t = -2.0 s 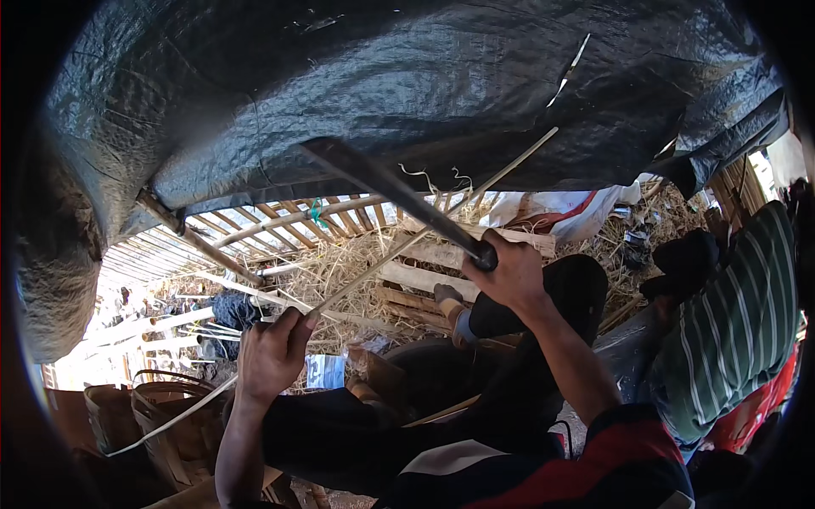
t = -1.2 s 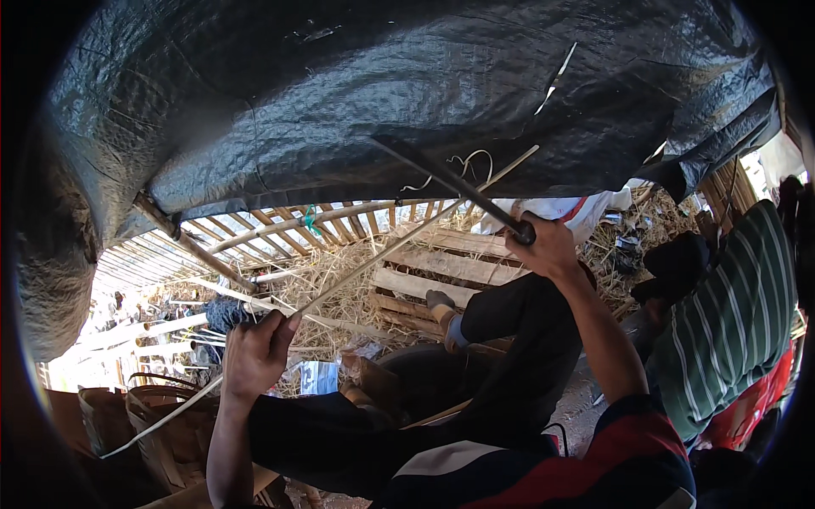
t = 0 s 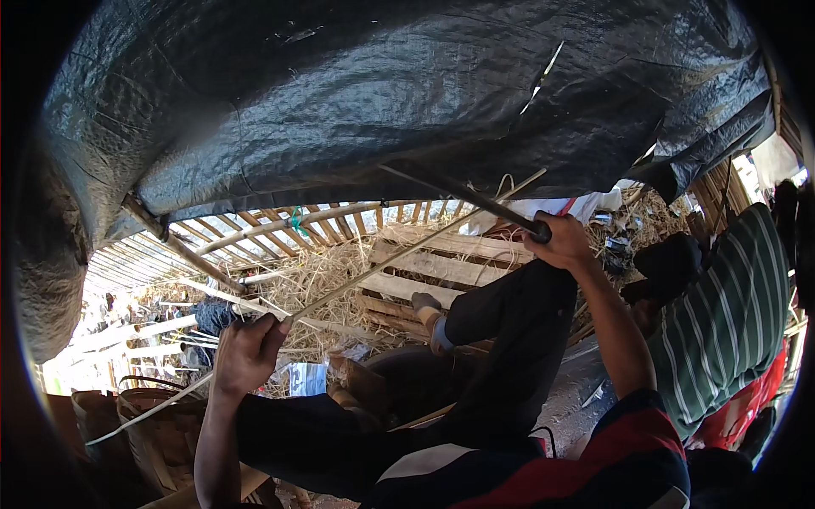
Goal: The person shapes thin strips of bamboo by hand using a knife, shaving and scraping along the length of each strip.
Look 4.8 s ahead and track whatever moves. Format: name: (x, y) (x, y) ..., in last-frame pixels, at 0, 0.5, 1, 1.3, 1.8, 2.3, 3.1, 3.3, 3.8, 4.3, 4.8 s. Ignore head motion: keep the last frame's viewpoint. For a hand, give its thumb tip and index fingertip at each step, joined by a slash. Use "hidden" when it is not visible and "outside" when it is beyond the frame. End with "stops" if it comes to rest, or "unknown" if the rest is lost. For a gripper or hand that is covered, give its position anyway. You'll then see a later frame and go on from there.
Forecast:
long dark machete knife: (479, 200) (468, 212) (515, 200) (512, 213) (494, 219) (558, 243) (493, 185) (431, 206) (558, 232) (544, 239) (551, 231)
long thin bamboo strip: (309, 308) (309, 309) (299, 322) (316, 325) (315, 336) (304, 338) (301, 318) (304, 317) (304, 354) (311, 355) (316, 354)
left hand: (279, 323)/(267, 339) (276, 327)/(265, 343) (273, 336)/(259, 350) (293, 336)/(277, 350) (287, 348)/(273, 361) (273, 354)/(265, 365) (278, 334)/(269, 342) (278, 336)/(267, 346) (275, 374)/(259, 381) stops
right hand: (528, 237)/(536, 225) (530, 234)/(539, 225) (555, 241)/(562, 233) (558, 253)/(569, 246) (545, 257)/(556, 247) (572, 274)/(582, 277) (497, 266)/(509, 270) (466, 280)/(481, 277) (565, 261)/(557, 267) (551, 266)/(542, 280) (556, 260)/(548, 272)

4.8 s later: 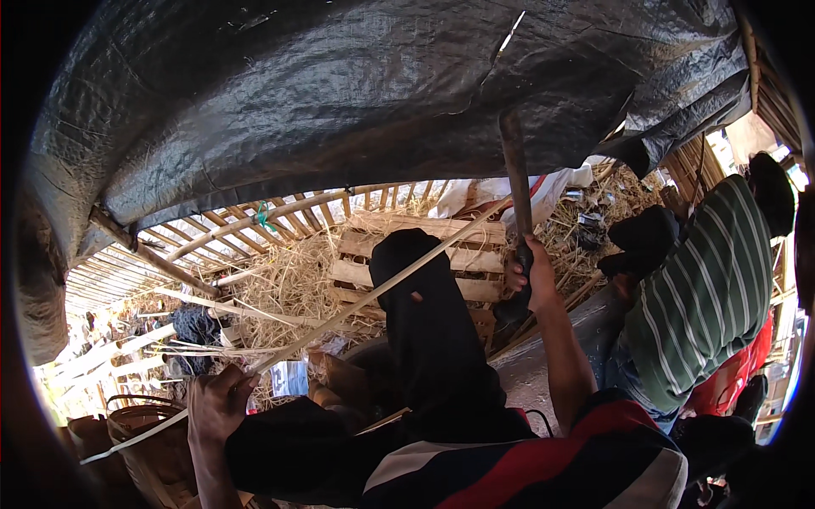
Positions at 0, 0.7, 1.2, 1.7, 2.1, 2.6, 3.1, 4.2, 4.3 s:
long dark machete knife: (521, 206) (485, 221) (511, 216) (449, 243) (419, 258) (422, 255) (423, 248) (411, 240) (368, 252)
long thin bamboo strip: (288, 351) (281, 356) (295, 357) (298, 354) (297, 353) (298, 345) (313, 323) (332, 301) (330, 299)
left hand: (253, 377)/(239, 384) (255, 378)/(240, 389) (271, 374)/(256, 385) (278, 368)/(261, 383) (287, 361)/(268, 376) (288, 354)/(270, 370) (306, 332)/(287, 349) (344, 304)/(324, 312) (340, 301)/(321, 308)
right hand: (529, 235)/(521, 249) (505, 257)/(496, 273) (517, 250)/(507, 266) (483, 276)/(479, 294) (466, 288)/(459, 307) (456, 285)/(449, 304) (448, 278)/(441, 297) (438, 279)/(430, 299) (408, 294)/(403, 314)

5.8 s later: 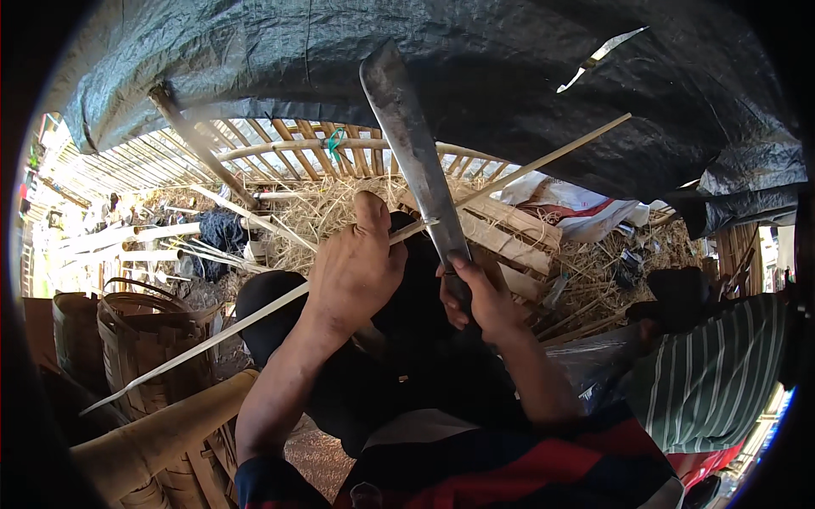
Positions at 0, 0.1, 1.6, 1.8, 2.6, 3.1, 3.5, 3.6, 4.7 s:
long dark machete knife: (430, 193) (453, 190) (660, 253) (683, 262) (441, 143) (369, 194) (225, 205) (244, 205) (294, 233)
long thin bamboo strip: (395, 237) (392, 237) outside (232, 5) (173, 130) hidden (59, 201) (67, 211) (62, 226)
right hand: (474, 245)/(455, 267) (471, 243)/(455, 263) (736, 216)/(710, 182) (749, 256)/(733, 231) (431, 256)/(431, 238) (376, 275)/(384, 264) (283, 304)/(288, 272) (296, 297)/(299, 268) (341, 293)/(345, 277)

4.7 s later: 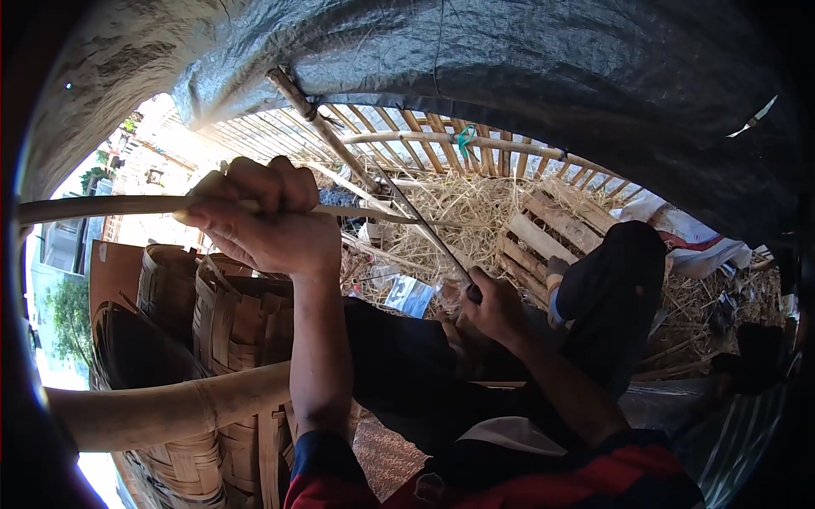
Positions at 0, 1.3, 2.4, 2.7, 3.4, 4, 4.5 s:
long dark machete knife: (427, 229) (411, 234) (405, 189) (406, 213) (413, 216) (448, 230) (394, 232)
long thin bamboo strip: (185, 205) (229, 192) (221, 194) (232, 196) (276, 166) (306, 171) (270, 254)
left hand: (186, 218)/(239, 201) (238, 206)/(292, 204) (236, 206)/(283, 201) (239, 206)/(289, 198) (266, 176)/(322, 177) (333, 151)/(359, 187) (247, 226)/(302, 255)
right hand: (465, 295)/(471, 280) (439, 261)/(421, 284) (420, 273)/(437, 267) (432, 289)/(443, 268) (451, 284)/(460, 275) (468, 292)/(477, 274) (442, 309)/(441, 282)

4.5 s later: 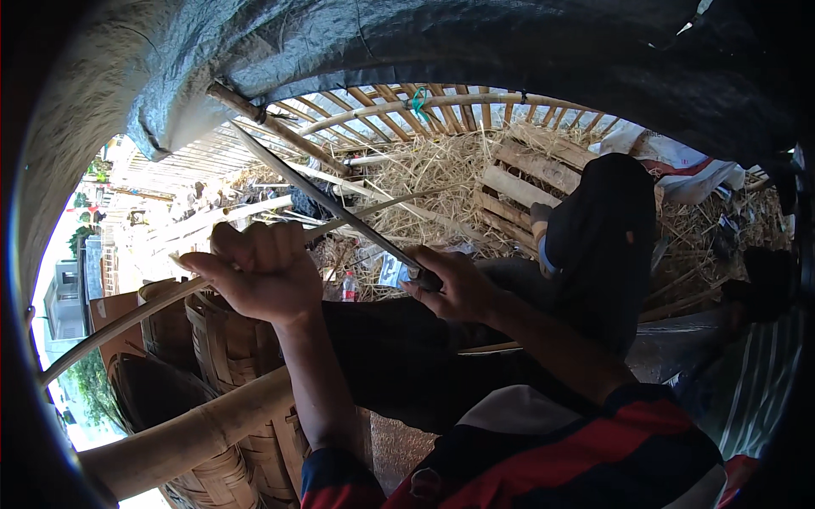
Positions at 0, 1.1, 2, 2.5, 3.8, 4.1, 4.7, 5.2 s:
long dark machete knife: (346, 216) (362, 225) (421, 224) (448, 226) (424, 221) (478, 244) (471, 245) (470, 246)
long thin bamboo strip: (210, 276) (230, 285) (220, 307) (216, 308) (219, 208) (253, 155) (252, 201) (265, 206)
left hand: (184, 256)/(239, 269) (171, 292)/(226, 305) (107, 340)/(154, 359) (99, 325)/(145, 352) (134, 201)/(170, 176) (277, 153)/(276, 150) (247, 195)/(236, 186) (258, 199)/(255, 192)
right hand: (414, 285)/(406, 257) (421, 278)/(419, 259) (447, 270)/(447, 255) (470, 261)/(469, 244) (450, 264)/(458, 251) (479, 275)/(489, 256) (485, 278)/(489, 265) (485, 279)/(491, 263)

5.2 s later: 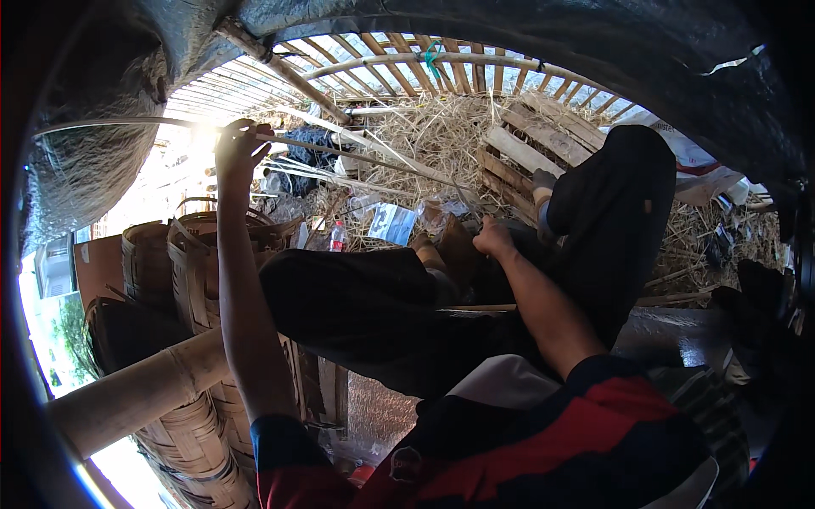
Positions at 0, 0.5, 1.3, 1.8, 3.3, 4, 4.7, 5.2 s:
long dark machete knife: (467, 204) (481, 221) (502, 185) (493, 168) (457, 233) (449, 216) (518, 244) (504, 236)
long thin bamboo strip: (261, 136) (281, 104) (210, 192) (208, 179) (242, 221) (244, 207) (253, 204) (255, 208)
left hand: (255, 128)/(252, 122) (275, 94)/(290, 103) (103, 186)/(129, 189) (97, 162)/(115, 158) (113, 222)/(156, 234) (111, 200)/(152, 222) (115, 202)/(159, 220) (114, 196)/(158, 216)
right hand: (480, 238)/(487, 224) (488, 247)/(497, 237) (502, 226)/(516, 216) (508, 228)/(518, 216) (484, 275)/(492, 254) (498, 269)/(502, 257) (531, 269)/(534, 259) (521, 263)/(525, 252)

